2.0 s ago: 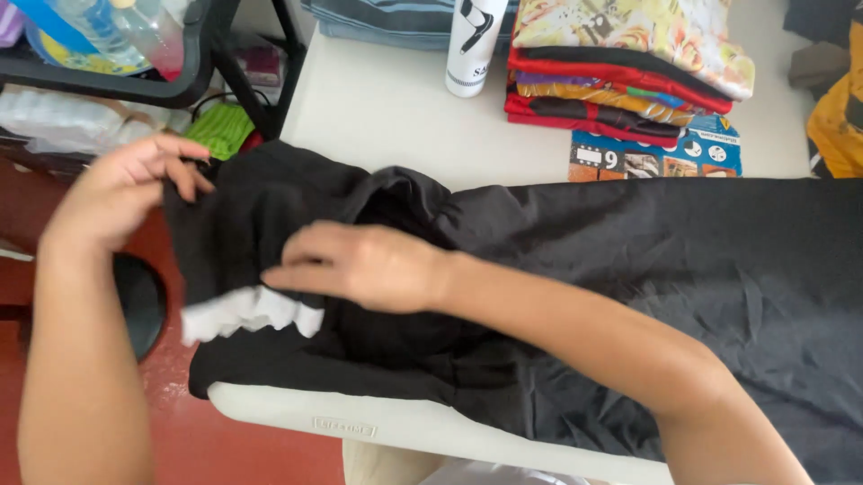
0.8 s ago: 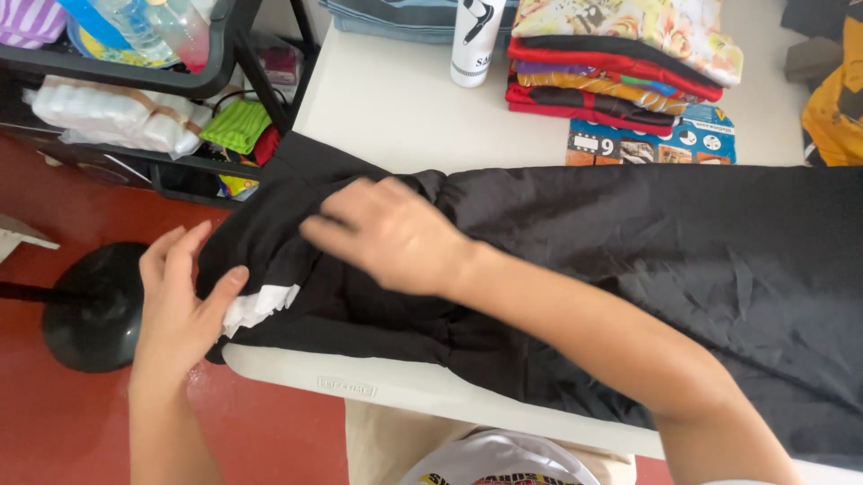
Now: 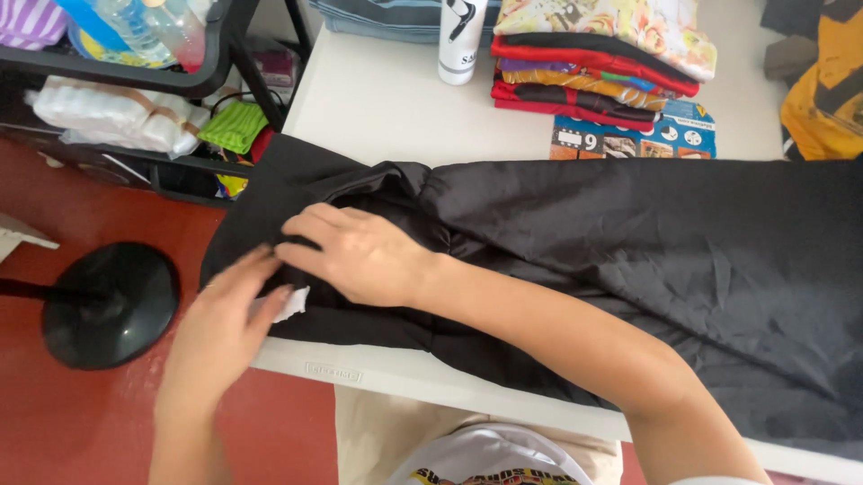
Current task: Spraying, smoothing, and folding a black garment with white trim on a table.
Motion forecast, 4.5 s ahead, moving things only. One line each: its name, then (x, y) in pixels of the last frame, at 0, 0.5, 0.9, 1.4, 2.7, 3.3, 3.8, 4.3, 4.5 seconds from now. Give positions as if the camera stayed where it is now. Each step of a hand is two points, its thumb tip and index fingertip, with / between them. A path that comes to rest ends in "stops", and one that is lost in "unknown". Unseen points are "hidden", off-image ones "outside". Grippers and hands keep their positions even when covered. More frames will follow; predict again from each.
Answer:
black dress with white trim: (539, 263) (561, 276) (531, 293) (524, 239) (543, 251) (557, 252) (559, 254) (560, 254) (665, 281)
left hand: (275, 284)/(271, 250) (449, 273)/(460, 249) (670, 258)/(670, 256) (814, 214)/(847, 216) (807, 172)/(831, 149) (805, 155)/(822, 120) (814, 166)/(813, 166) (852, 158)/outside (862, 128)/outside
right hand: (310, 254)/(284, 250) (660, 262)/(649, 232) (862, 343)/outside outside outside outside outside outside outside

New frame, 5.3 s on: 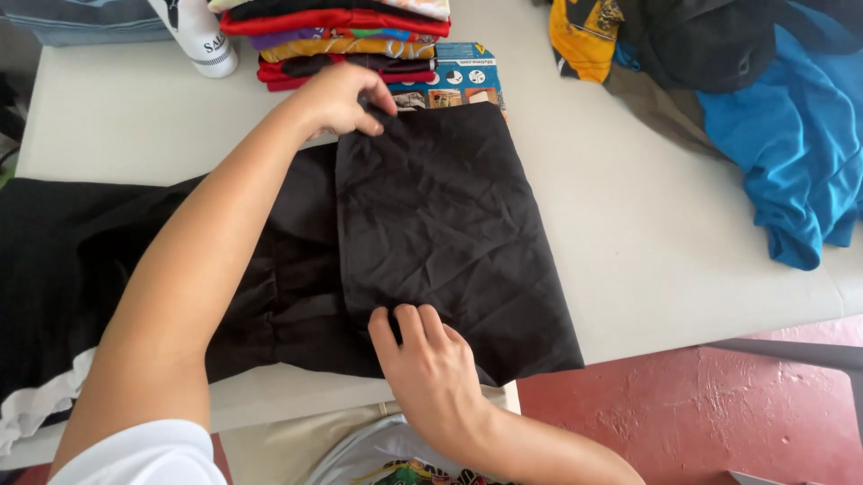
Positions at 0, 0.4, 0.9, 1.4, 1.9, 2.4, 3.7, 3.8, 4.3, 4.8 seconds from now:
black dress with white trim: (330, 256) (355, 269) (342, 257) (345, 260) (332, 270) (322, 250) (301, 262) stops
left hand: (380, 129)/(392, 111) (442, 171)/(450, 155) (432, 139)/(433, 102) (475, 123)/(477, 85) (471, 178)/(473, 137) (387, 133)/(353, 102) (376, 122)/(363, 80) (361, 120)/(347, 83) (358, 126)/(345, 83) (379, 91)/(376, 74)
right hand: (406, 331)/(385, 314) (423, 360)/(424, 323) (429, 356)/(427, 286) (442, 370)/(441, 292) (426, 413)/(400, 362) (322, 341)/(340, 294) (379, 297)/(373, 289) (357, 312)/(341, 307) (377, 303)/(372, 291) (390, 300)/(376, 272)

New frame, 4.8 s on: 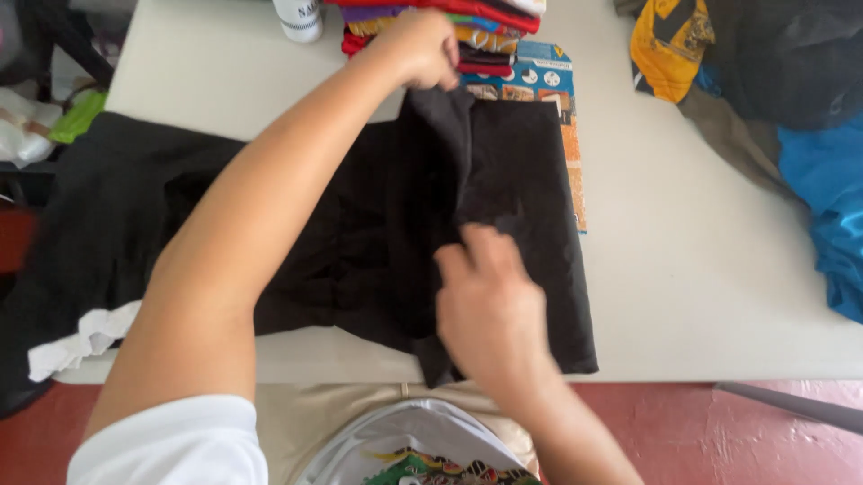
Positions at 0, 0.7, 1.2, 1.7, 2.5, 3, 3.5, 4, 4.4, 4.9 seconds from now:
black dress with white trim: (364, 236) (355, 236) (343, 234) (357, 243) (367, 271) (433, 271) (399, 219) (454, 230) (420, 218) (357, 223)
left hand: (461, 85)/(460, 69) (443, 94)/(441, 73) (406, 107)/(400, 88) (466, 155)/(469, 129) (539, 160)/(553, 172) (647, 123)/(637, 132) (678, 117)/(677, 132) (649, 62)/(652, 74) (511, 2)/outside (377, 117)/(369, 96)
right hand: (454, 286)/(445, 257) (469, 268)/(466, 269) (391, 307)/(371, 311) (434, 293)/(449, 236) (545, 322)/(540, 276) (646, 309)/(648, 257) (706, 318)/(702, 305) (701, 313)/(760, 295) (554, 329)/(568, 335) (402, 364)/(394, 354)

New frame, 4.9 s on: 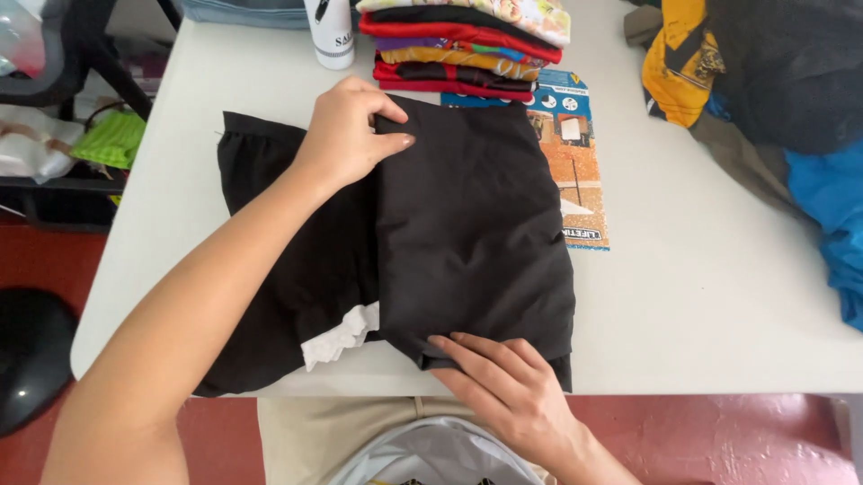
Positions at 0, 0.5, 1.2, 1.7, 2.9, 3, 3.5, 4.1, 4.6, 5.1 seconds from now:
black dress with white trim: (398, 242) (404, 254) (390, 232) (335, 247) (346, 251) (347, 251) (333, 246) (336, 247) (337, 252) (348, 252)
left hand: (413, 140)/(405, 120) (408, 187)/(407, 147) (342, 151)/(368, 77) (234, 191)/(229, 131) (411, 358)/(435, 356) (414, 361)/(432, 362) (405, 401)/(423, 381) (403, 345)/(407, 331) (448, 468)/(452, 420) (454, 403)/(458, 367)
right hand: (450, 381)/(440, 372) (482, 364)/(479, 391) (401, 404)/(413, 399) (290, 391)/(224, 410) (423, 151)/(415, 146) (399, 140)/(393, 116) (424, 327)/(413, 295) (443, 296)/(430, 299) (433, 318)/(448, 309) (428, 136)/(447, 135)

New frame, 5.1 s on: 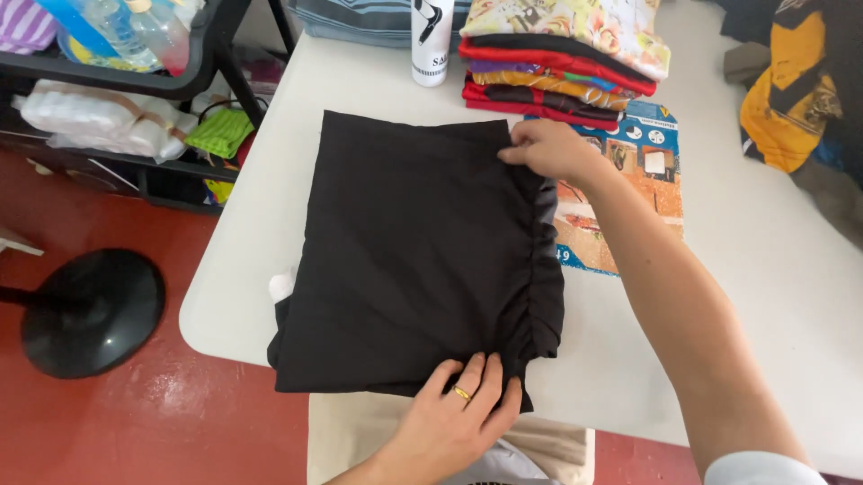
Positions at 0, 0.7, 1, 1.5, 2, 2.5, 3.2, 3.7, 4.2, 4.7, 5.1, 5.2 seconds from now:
black dress with white trim: (418, 256) (429, 267) (434, 271) (620, 77) (524, 248) (515, 253) (524, 249) (532, 253) (524, 268) (532, 255) (526, 259) (521, 262)
left hand: (507, 416)/(515, 381) (479, 186)/(541, 178) (480, 203)/(527, 166) unknown
right hand: (505, 154)/(523, 155) (488, 334)/(547, 301) (530, 321)/(559, 264) (766, 71)/(853, 18) (617, 348)/(586, 338) (621, 208)/(652, 176) (650, 234)/(659, 209) (644, 313)/(646, 291) (641, 333)/(643, 307) (677, 361)/(680, 333) (631, 387)/(656, 357) (639, 378)/(655, 348)

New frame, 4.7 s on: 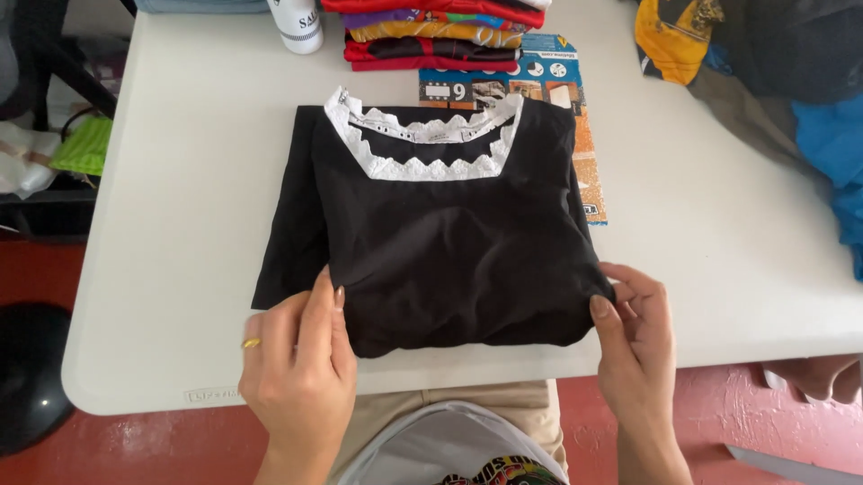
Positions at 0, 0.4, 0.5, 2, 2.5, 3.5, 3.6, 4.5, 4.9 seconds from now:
black dress with white trim: (438, 226) (438, 229) (434, 234) (451, 258) (446, 242) (443, 247) (444, 243) (442, 254) (441, 250)
left hand: (332, 295)/(330, 275) (383, 349)/(355, 354) (357, 340)/(348, 349) (374, 184)/(324, 142) (347, 124)/(318, 98) (295, 292)/(259, 278) (287, 296)/(271, 294) (356, 316)/(378, 312) (333, 310)/(343, 297)
right hand: (599, 302)/(599, 274) (562, 336)/(581, 301) (568, 326)/(578, 293) (544, 188)/(582, 133) (544, 142)/(575, 88) (317, 237)/(310, 219) (322, 235)/(334, 204) (399, 196)/(349, 112) (307, 203)/(284, 136)

